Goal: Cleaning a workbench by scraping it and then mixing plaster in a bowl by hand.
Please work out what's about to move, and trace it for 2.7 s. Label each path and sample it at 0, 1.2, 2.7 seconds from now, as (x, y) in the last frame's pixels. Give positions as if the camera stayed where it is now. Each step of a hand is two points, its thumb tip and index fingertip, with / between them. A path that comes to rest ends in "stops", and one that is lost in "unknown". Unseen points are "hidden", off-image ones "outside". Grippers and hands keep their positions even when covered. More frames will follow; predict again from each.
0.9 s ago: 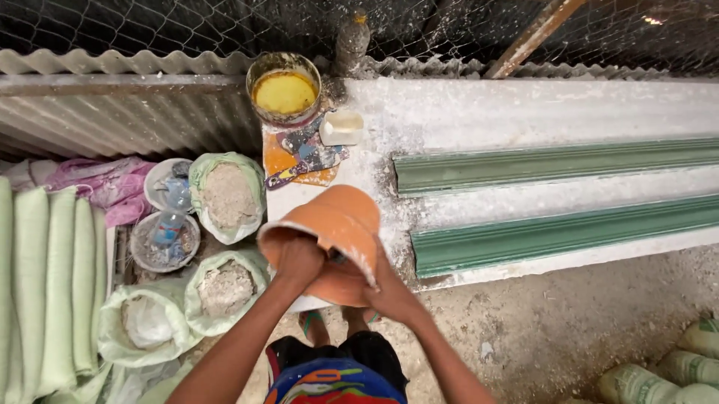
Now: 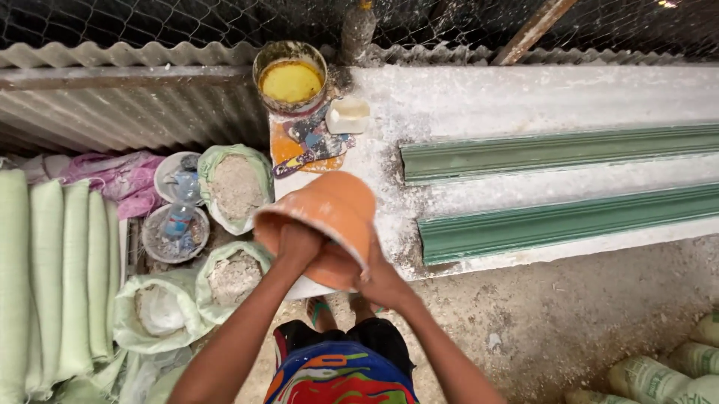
orange plastic bowl: (320, 228) (324, 228) (370, 177)
wooden-handled paintbrush: hidden (331, 275) (276, 108)
left hand: (323, 244)/(321, 244) (354, 273)/(351, 263) (294, 105)/(290, 106)
right hand: (351, 280)/(364, 220) (360, 262)/(378, 226) (417, 176)/(411, 168)

